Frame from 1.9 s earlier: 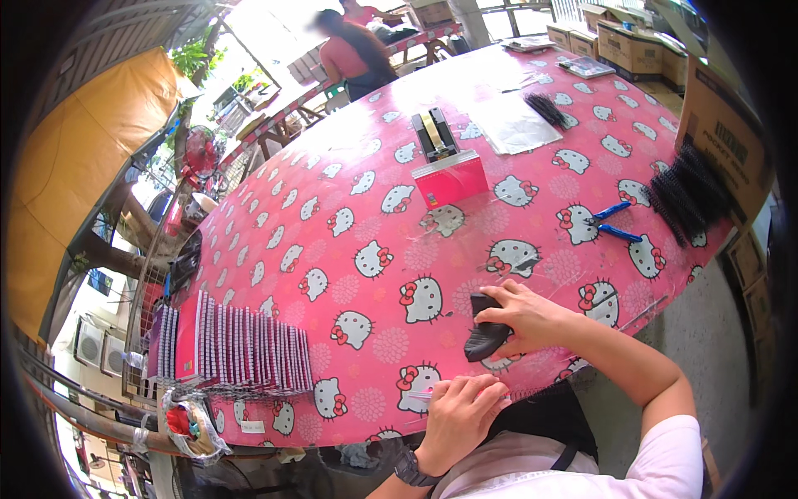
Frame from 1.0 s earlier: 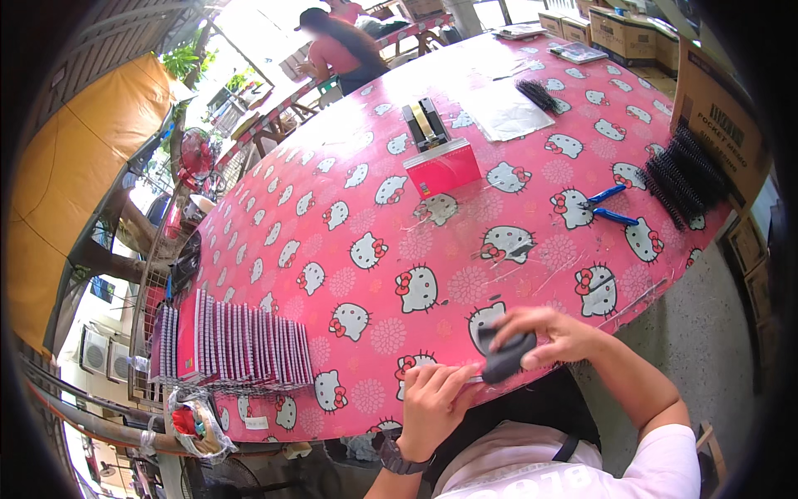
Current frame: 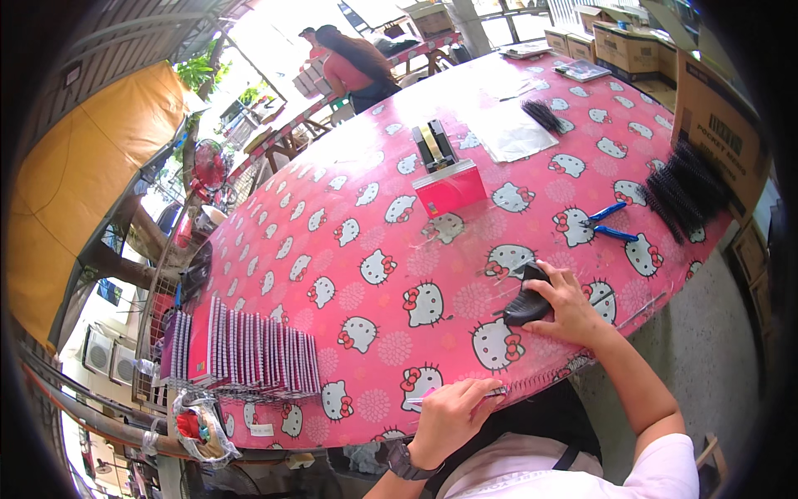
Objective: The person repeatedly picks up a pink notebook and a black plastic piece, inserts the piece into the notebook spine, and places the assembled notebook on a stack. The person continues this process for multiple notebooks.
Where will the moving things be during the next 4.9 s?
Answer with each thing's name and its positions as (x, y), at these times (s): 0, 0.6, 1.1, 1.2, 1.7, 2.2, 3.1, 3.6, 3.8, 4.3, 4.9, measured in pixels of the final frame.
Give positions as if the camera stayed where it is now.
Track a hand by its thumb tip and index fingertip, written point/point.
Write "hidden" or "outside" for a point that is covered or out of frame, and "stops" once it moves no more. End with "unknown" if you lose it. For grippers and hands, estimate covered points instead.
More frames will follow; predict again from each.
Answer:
black curved plastic piece: (529, 301) (531, 299) (531, 299) (531, 299) (524, 301) (513, 309) (506, 387) (484, 386) (480, 389) (466, 379) (457, 384)
pink pocket notebook: (455, 397) (453, 395) (453, 394) (454, 394) (457, 390) (457, 392) (459, 396) (448, 394) (447, 398) (472, 386) (472, 392)
black spiral coil: (534, 379) (516, 370) (515, 375) (515, 376) (535, 390) (535, 380) (516, 391) (506, 397) (506, 398) (507, 378) (491, 394)
left hand: (495, 400)/(495, 384) (490, 388)/(484, 376) (491, 389)/(485, 375) (493, 389)/(487, 375) (501, 398)/(490, 385) (477, 397)/(479, 385) (479, 401)/(468, 370) (451, 399)/(443, 386) (450, 400)/(442, 387) (431, 393)/(420, 381) (431, 394)/(426, 380)
right hand: (526, 328)/(530, 289) (526, 369)/(524, 356) (521, 373)/(512, 360) (519, 375)/(509, 358) (529, 336)/(524, 291) (510, 340)/(516, 307) (517, 385)/(498, 374) (496, 388)/(482, 374) (488, 388)/(473, 379) (471, 387)/(458, 370) (469, 383)/(458, 369)

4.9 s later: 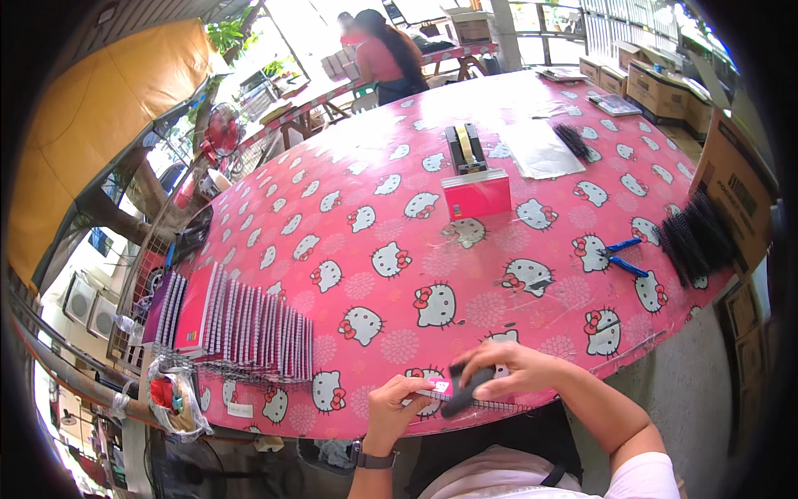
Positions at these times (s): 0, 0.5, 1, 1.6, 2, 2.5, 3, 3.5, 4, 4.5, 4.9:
black curved plastic piece: (465, 389) (518, 305) (524, 308) stops
pink pocket notebook: (474, 399) (466, 378) (464, 371) (461, 378) (466, 382) (458, 386) (453, 396) (196, 335) (200, 297) (192, 302) (192, 302)
black spiral coil: (493, 404) (473, 375) (471, 366) (475, 375) (481, 379) (460, 373) (446, 378) (228, 334) (213, 289) (208, 301) (208, 301)
left hand: (431, 396)/(429, 381) (431, 387)/(427, 373) (453, 376)/(450, 361) (457, 383)/(429, 369) (461, 387)/(429, 382) (456, 377)/(429, 371) (449, 375)/(418, 365) (161, 318)/(161, 295) (218, 295)/(200, 278) (400, 240)/(396, 229) (474, 187)/(474, 179)
right hand: (479, 390)/(466, 374) (513, 326)/(520, 293) (468, 378)/(466, 359) (455, 390)/(467, 365) (457, 392)/(477, 368) (458, 379)/(460, 365) (456, 378)/(457, 367) (507, 336)/(506, 300) (555, 318)/(551, 313) (554, 327)/(553, 322) (548, 329)/(547, 321)

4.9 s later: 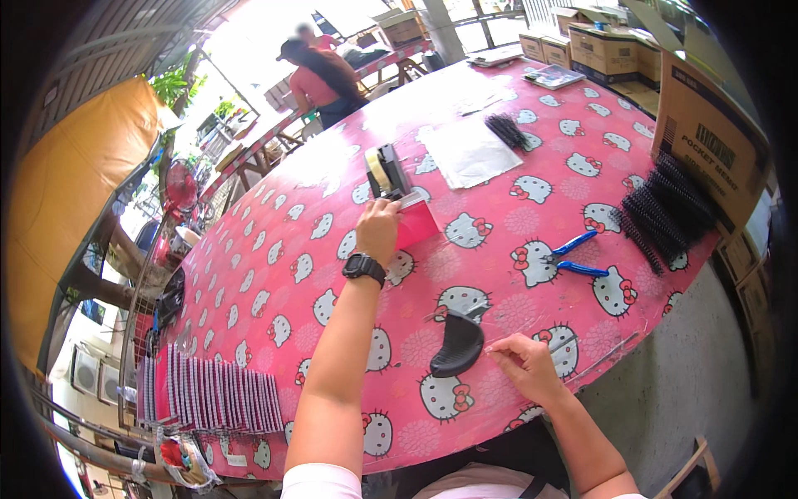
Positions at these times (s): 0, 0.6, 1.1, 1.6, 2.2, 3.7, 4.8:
black curved plastic piece: (459, 346) (459, 346) (459, 346) (459, 346) (459, 346) (473, 381) (451, 401)
pink pocket notebook: (409, 223) (384, 268) (408, 406) (407, 407) (406, 411) stops
black spiral coil: hidden hidden (634, 222) (585, 262) (483, 382) (493, 409) (469, 422)
left hand: (402, 214)/(400, 205) (359, 271)/(360, 255) (395, 411)/(408, 394) (406, 411)/(417, 397) (423, 411)/(421, 404) (447, 425)/(437, 417) (442, 424)/(423, 408)
right hand: (494, 356)/(493, 348) (499, 350)/(497, 344) (629, 229)/(634, 219) (577, 285)/(570, 262) (473, 394)/(465, 384) (477, 400)/(464, 375) (462, 417)/(453, 399)

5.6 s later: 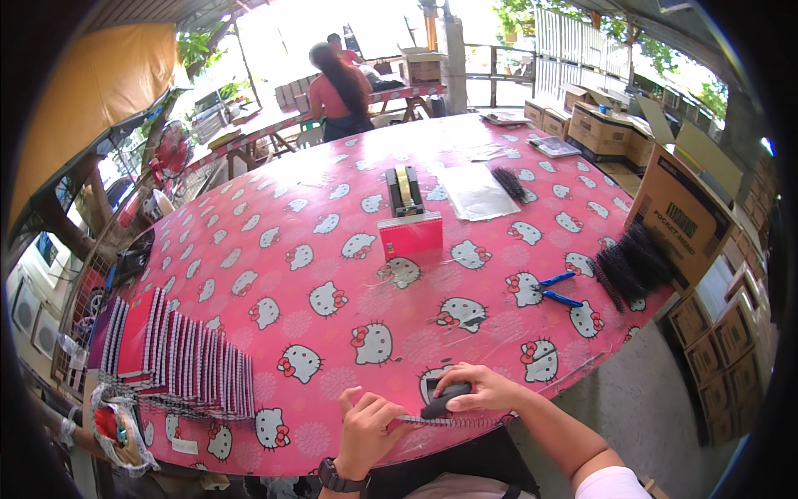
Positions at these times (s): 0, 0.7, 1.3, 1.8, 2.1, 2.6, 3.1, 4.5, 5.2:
black curved plastic piece: (445, 398) (428, 401) (422, 408) (420, 404) (440, 355) (447, 354) stops
pink pocket notebook: (397, 413) (406, 421) (396, 434) (411, 435) (412, 426) (405, 404) (414, 406) (139, 368) (138, 331)
black spiral coil: (451, 422) (453, 419) (422, 433) (426, 431) (423, 418) (413, 398) (418, 395) (173, 343) (154, 319)
left hand: (410, 425)/(404, 413) (409, 425)/(400, 399) (382, 429)/(378, 417) (379, 429)/(372, 413) (380, 426)/(373, 416) (401, 404)/(396, 391) (401, 401)/(398, 391) (134, 396)/(132, 377) (142, 311)/(140, 293)
right hand: (451, 413)/(438, 397) (442, 415)/(424, 402) (432, 420)/(416, 409) (421, 423)/(414, 399) (433, 382)/(436, 346) (418, 402)/(418, 387) (417, 400)/(415, 382) (436, 384)/(437, 332) (452, 409)/(446, 398)

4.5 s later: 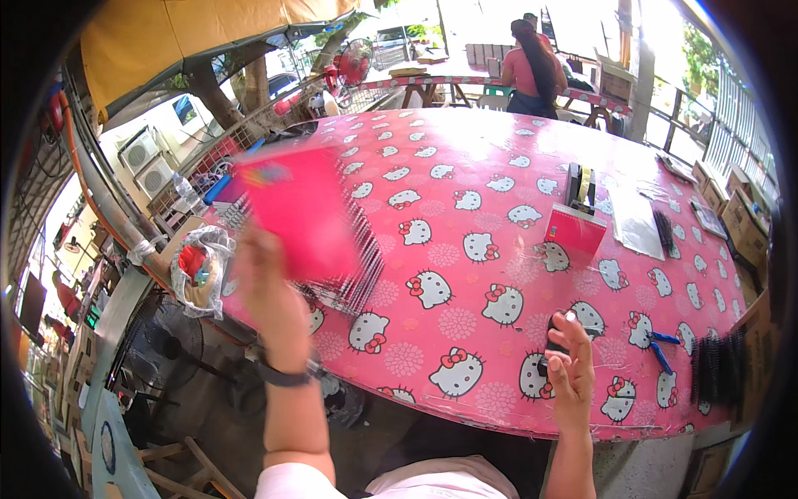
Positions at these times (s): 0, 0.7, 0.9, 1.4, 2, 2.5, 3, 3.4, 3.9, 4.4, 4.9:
pink pocket notebook: (297, 212) (297, 186) (303, 186) (292, 187) stops
pink pocket notebook: (575, 233) (575, 233) (575, 233) (575, 233) (580, 232) (580, 211) (515, 380) (523, 372) stops
black spiral coil: (349, 206) (321, 183) (324, 185) (309, 183) (310, 192) stops
black spiral coil: hidden hidden hidden hidden hidden hidden hidden (698, 359) (701, 354) (706, 342) (578, 383)
left hand: (267, 237)/(270, 222) (306, 173)/(309, 158) (316, 198)/(308, 174) (300, 194)/(304, 170) (568, 227)/(572, 218) (559, 204)/(558, 193) (503, 380)/(516, 375) (503, 374)/(529, 368) (510, 374)/(536, 365) (516, 382)/(532, 373) (524, 378)/(534, 366)
right hand: (554, 360)/(572, 317) (537, 397)/(538, 384) (543, 400)/(542, 391) (559, 387)/(558, 383) (560, 384)/(561, 377) (560, 380)/(560, 374) (689, 359)/(694, 356) (691, 359)/(694, 356) (696, 353)/(699, 354) (698, 354)/(707, 339) (577, 391)/(576, 373)

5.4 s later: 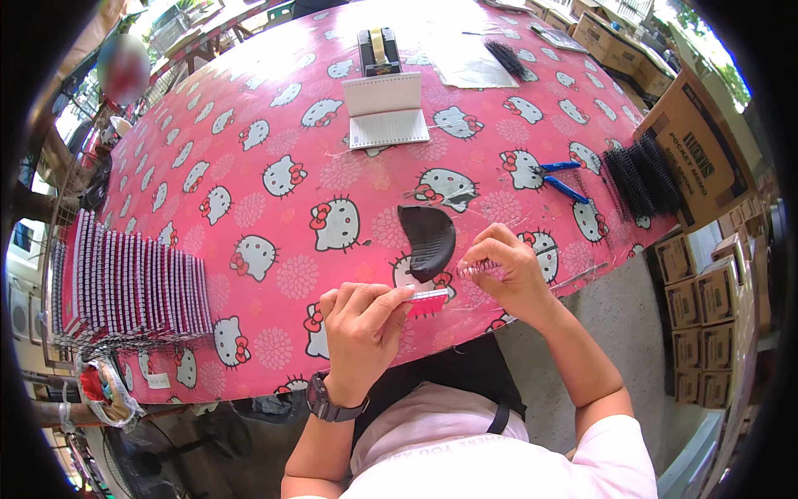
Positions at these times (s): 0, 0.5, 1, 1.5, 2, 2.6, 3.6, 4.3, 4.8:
black curved plastic piece: (429, 241) (429, 241) (429, 241) (422, 245) (446, 296) (431, 319) (401, 278) (415, 239) (381, 204)
pink pocket notebook: (397, 303) (394, 302) (385, 310) (386, 318) (377, 321) (376, 314) (390, 311) (391, 291) (354, 273)
black spiral coil: (479, 269) (471, 285) (474, 298) (482, 317) (460, 334) (451, 330) (403, 308) (402, 282) (349, 251)
left hand: (405, 306)/(408, 290) (405, 304)/(407, 288) (433, 313)/(429, 294) (439, 321)/(432, 309) (402, 329)/(387, 315) (404, 330)/(384, 295) (355, 296)/(350, 275) (357, 291)/(356, 270) (338, 264)/(333, 250)
right hand: (470, 276)/(466, 268) (466, 300)/(457, 278) (457, 302)/(442, 265) (437, 281)/(405, 232) (460, 316)/(439, 293) (442, 312)/(420, 297) (411, 276)/(406, 261) (406, 261)/(396, 220) (361, 263)/(351, 235)

